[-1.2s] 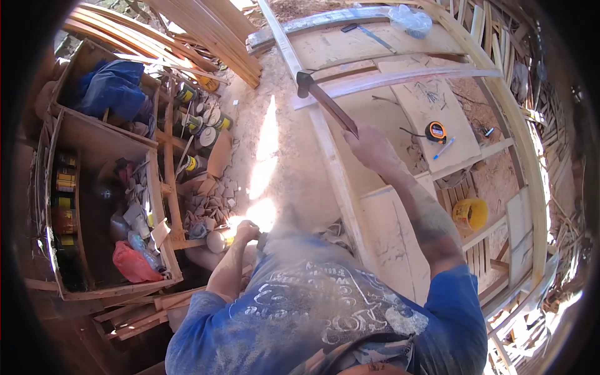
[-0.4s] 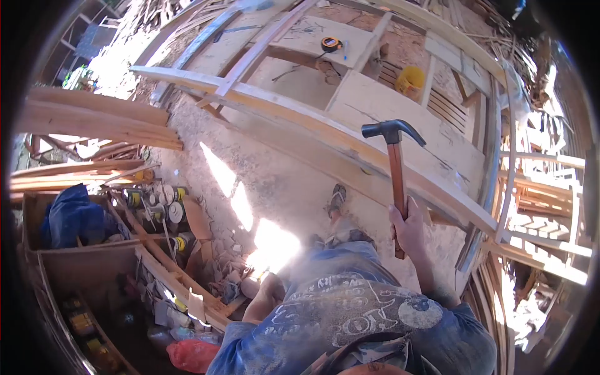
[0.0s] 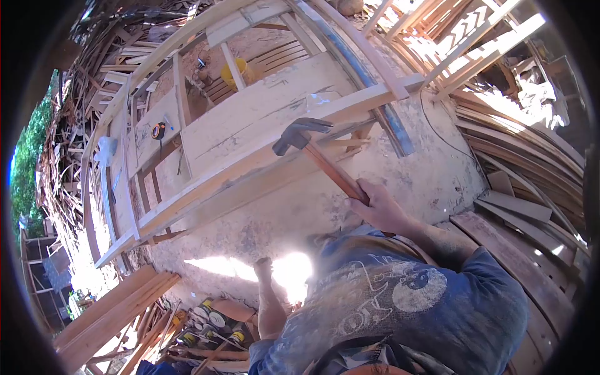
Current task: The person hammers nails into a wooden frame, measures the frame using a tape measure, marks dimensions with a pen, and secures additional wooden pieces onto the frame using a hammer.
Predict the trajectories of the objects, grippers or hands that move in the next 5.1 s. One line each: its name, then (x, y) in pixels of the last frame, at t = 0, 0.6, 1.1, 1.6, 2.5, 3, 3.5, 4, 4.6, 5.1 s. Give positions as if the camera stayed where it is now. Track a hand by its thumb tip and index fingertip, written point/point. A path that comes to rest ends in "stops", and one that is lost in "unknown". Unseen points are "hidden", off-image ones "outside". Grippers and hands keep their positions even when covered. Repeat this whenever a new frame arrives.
claw hammer with wooden handle: (326, 166) (471, 76) (430, 31) (419, 36) (431, 5) (423, 16) (421, 18) (432, 40) (428, 39) (420, 32)
left hand: (270, 259)/(271, 259) (402, 86)/(400, 85) (394, 77)/(390, 77) (393, 82)/(389, 82) (393, 86)/(389, 84) (377, 104)/(366, 106) (383, 112)/(362, 108) (382, 114)/(360, 113) (383, 113)/(362, 111) (384, 112)/(364, 107)
right hand: (351, 201)/(361, 199) (476, 104)/(478, 107) (444, 54)/(447, 56) (424, 42)/(422, 41) (434, 20)/(428, 15) (424, 25)/(424, 27) (421, 23)/(417, 24) (430, 47)/(432, 51) (427, 45)/(426, 45) (419, 35)/(412, 34)

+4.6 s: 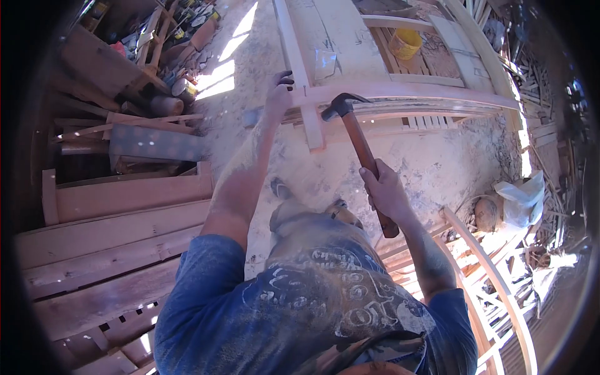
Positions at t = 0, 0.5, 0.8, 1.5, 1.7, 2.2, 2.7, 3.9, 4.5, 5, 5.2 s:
claw hammer with wooden handle: (360, 148) (360, 105) (528, 49) (384, 112) (539, 47) (377, 93) (335, 118) (322, 10) stops
rectangular wooden frame: (291, 45) (291, 45) (291, 45) (291, 45) (291, 45) (291, 45) (291, 45) (291, 45) (314, 9) (354, 11) (395, 20)
left hand: (283, 92)/(291, 74) (284, 93)/(292, 73) (284, 91)/(293, 73) (225, 121)/(238, 114) (237, 196)/(243, 196) (260, 209)/(262, 211) (221, 143)/(225, 146) (204, 111)/(204, 109) (449, 74)/(438, 72) (453, 83)/(442, 75) (468, 97)/(458, 88)
right hand: (363, 166)/(368, 174) (364, 129)/(375, 132) (463, 42)/(443, 54) (386, 135)/(394, 138) (505, 72)/(500, 77) (360, 128)/(372, 129) (319, 138)/(324, 146) (404, 96)/(410, 100) (414, 268)/(411, 270) (472, 264)/(468, 266) (498, 240)/(494, 240)

